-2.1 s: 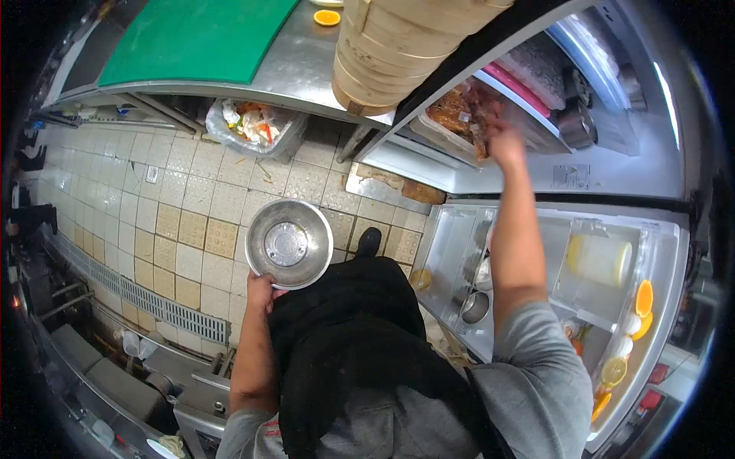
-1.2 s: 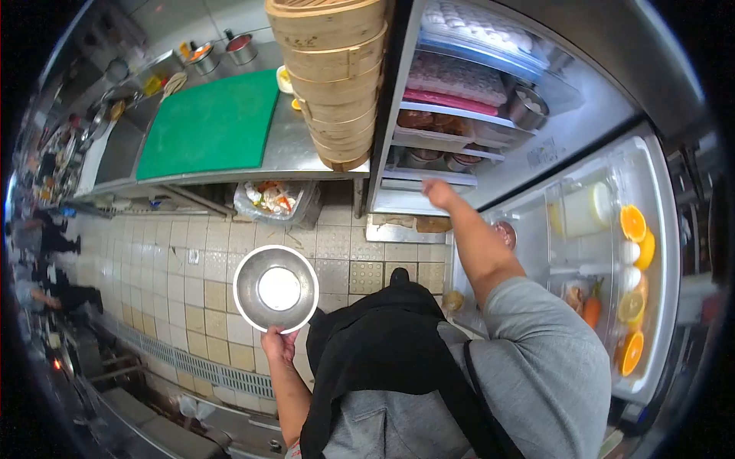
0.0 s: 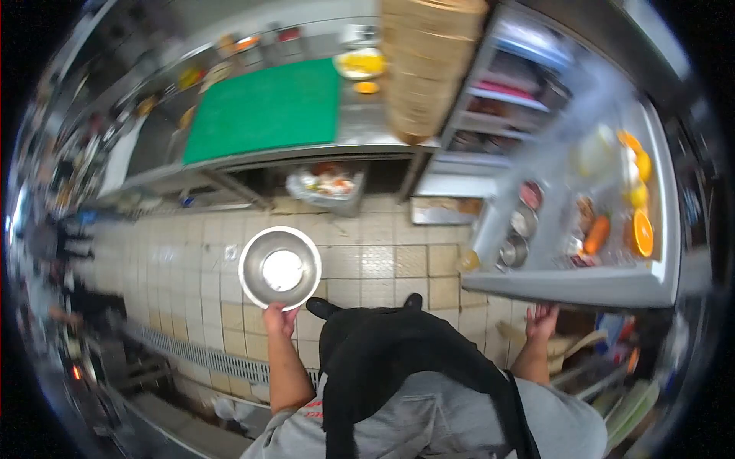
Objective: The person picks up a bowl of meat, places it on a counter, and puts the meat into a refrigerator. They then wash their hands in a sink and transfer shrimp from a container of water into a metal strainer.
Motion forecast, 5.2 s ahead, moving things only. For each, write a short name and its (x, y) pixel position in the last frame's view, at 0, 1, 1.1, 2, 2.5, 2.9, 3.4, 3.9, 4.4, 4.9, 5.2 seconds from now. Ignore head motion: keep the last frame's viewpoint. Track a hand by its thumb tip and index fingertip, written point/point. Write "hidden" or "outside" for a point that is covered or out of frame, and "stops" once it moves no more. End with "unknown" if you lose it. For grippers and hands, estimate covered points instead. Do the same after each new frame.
round metal strainer bowl: (280, 269) (176, 326) (159, 317) (97, 151) (115, 118) stops
left hand: (282, 305)/(280, 295) (184, 341)/(184, 341) (165, 332)/(168, 332) (87, 168)/(91, 167) (99, 132)/(105, 132) (113, 143)/(121, 144) (137, 108)/(143, 110) (137, 105)/(141, 104) (126, 153)/(126, 155) (119, 159)/(120, 160) (132, 170)/(138, 165)
right hand: (555, 306)/(551, 301) (183, 201)/(186, 199) (147, 187)/(150, 186) (159, 135)/(163, 134) (158, 100)/(167, 93) (162, 91)/(164, 84) (139, 111)/(141, 112) (137, 111)/(138, 112) (161, 89)/(169, 88) (152, 118)/(158, 119) (160, 188)/(166, 195)

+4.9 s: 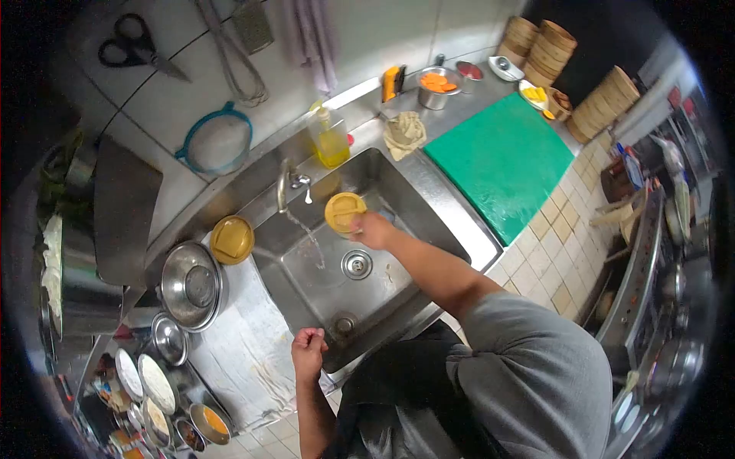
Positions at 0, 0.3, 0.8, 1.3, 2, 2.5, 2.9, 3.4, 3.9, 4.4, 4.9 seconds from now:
left hand: (319, 333)/(320, 334) (350, 330)/(346, 316) (459, 280)/(457, 265) (551, 233)/(552, 226) (551, 201)/(549, 199) (542, 204)/(541, 203) (612, 138)/(607, 135) (624, 112)/(620, 109) (608, 127)/(604, 125) (611, 126)/(607, 125) (606, 112)/(604, 112)
right hand: (348, 230)/(353, 226) (499, 281)/(497, 286) (524, 373)/(524, 376) (545, 353)/(543, 356) (554, 343)/(549, 345) (622, 276)/(622, 281) (626, 247)/(625, 252) (644, 198)/(642, 200) (635, 164)/(634, 167) (633, 170)/(633, 174) (638, 146)/(639, 151)

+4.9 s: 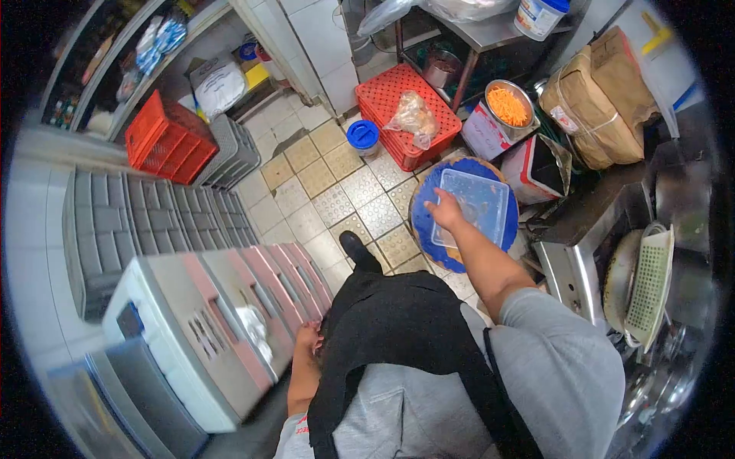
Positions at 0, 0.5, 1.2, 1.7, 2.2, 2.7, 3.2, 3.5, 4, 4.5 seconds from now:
clear plastic bag: (411, 118) (411, 118) (415, 116) (398, 91) (408, 90) (492, 216) (512, 403) outside outside outside
bunch of pale chicken pieces: (415, 118) (415, 118) (417, 110) (401, 83) (409, 90) (510, 223) (508, 410) outside outside outside
left hand: (318, 321)/(318, 323) (264, 208)/(264, 208) (288, 175)/(284, 181) (349, 109)/(350, 106) (395, 106)/(391, 113) (485, 205)/(482, 204) (532, 387)/(533, 386) outside/(535, 457) outside outside
right hand: (427, 205)/(438, 191) (386, 147)/(401, 144) (406, 119)/(409, 123) (398, 98)/(399, 100) (391, 113)/(387, 117) (461, 315)/(465, 309) (465, 420)/(464, 415) (410, 421)/(407, 419) outside outside

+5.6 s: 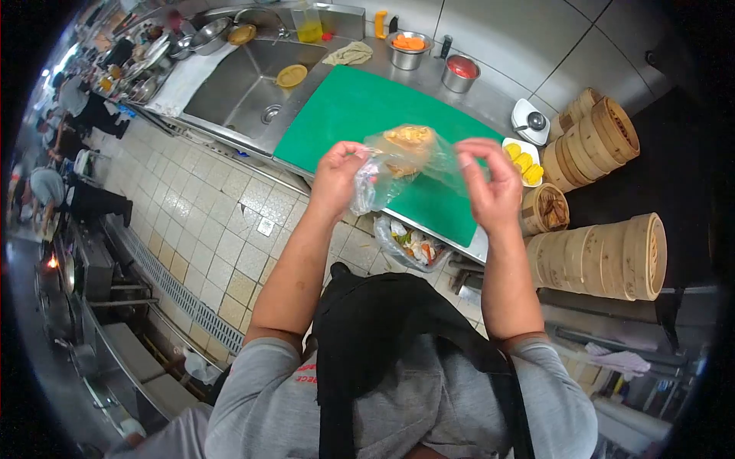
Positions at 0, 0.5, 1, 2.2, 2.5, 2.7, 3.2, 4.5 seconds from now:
clear plastic bag: (404, 163) (399, 163) (404, 168) (406, 176) (401, 172) (399, 172) (412, 170) (354, 150)
bunch of pale chicken pieces: (407, 149) (400, 145) (403, 153) (398, 168) (395, 171) (389, 169) (412, 162) (450, 152)
left hand: (364, 151)/(368, 152) (353, 170)/(355, 171) (358, 171)/(357, 158) (365, 155)/(371, 150) (368, 136)/(382, 138) (371, 132)/(374, 142) (378, 129)/(379, 132) (343, 127)/(344, 129)
right hand: (462, 156)/(462, 149) (388, 165)/(398, 153) (390, 173)/(391, 161) (401, 170)/(404, 156) (402, 176)/(401, 159) (395, 175)/(395, 158) (412, 171)/(410, 153) (370, 178)/(389, 139)

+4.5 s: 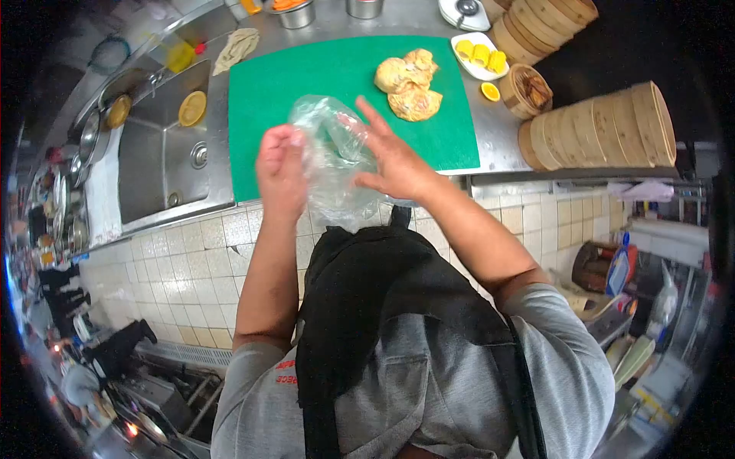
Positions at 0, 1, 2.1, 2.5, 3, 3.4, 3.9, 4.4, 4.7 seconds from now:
refrigerator door with shelves: hidden (591, 182) (614, 166) (631, 216) (635, 241) (637, 227) stops
clear plastic bag: (333, 158) (394, 185) (401, 185) stops
left hand: (300, 139)/(300, 140) (395, 189)/(387, 186) (386, 202)/(369, 197) (413, 260)/(399, 255) (476, 219)/(464, 209) (465, 231)/(454, 225) (478, 224)/(464, 218) (486, 283)/(475, 282) (484, 291)/(475, 291)
right hand: (360, 170)/(355, 116) (548, 281)/(547, 274) (693, 189)/(685, 182) (687, 279)/(684, 265) (673, 332)/(670, 326) (676, 340)/(675, 330) (588, 162)/(579, 159) (567, 127)/(560, 127) (571, 150)/(565, 152)

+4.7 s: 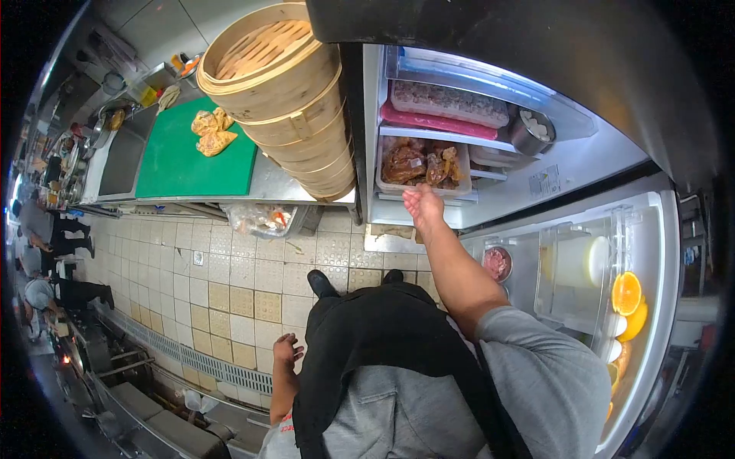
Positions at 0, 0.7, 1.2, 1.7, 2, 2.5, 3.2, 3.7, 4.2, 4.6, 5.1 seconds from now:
clear plastic tub of cooked meat: (423, 165) (416, 174) (424, 173) (424, 173) (424, 173) (424, 173) (447, 167) (466, 169) (401, 204) (401, 204) hidden
refrigerator door with shelves: (580, 293) (580, 293) (580, 293) (580, 293) (580, 293) (580, 293) (580, 293) (580, 293) (544, 340) (454, 205) (508, 159)
bunch of pale chicken pieces: (214, 131) (214, 131) (215, 123) (225, 126) (227, 160) (360, 241) (417, 157) (431, 146) (431, 146) (431, 146) hidden
left hand: (292, 333)/(290, 332) (264, 264)/(262, 258) (222, 150)/(207, 114) (222, 130)/(221, 119) (215, 159)/(210, 158) (347, 235)/(338, 227) (425, 193)/(426, 162) (427, 196)/(430, 166) (267, 294)/(261, 277) (266, 297)/(260, 284) (257, 316)/(249, 308)
right hand: (420, 183)/(413, 187) (440, 174)/(440, 173) (414, 254)/(416, 257) (403, 353)/(409, 352) (401, 292)/(405, 288) (397, 248)/(396, 242) (461, 301)/(459, 299) (512, 400)/(508, 393) (501, 392)/(498, 388) (410, 301)/(420, 284) (424, 324)/(424, 319)

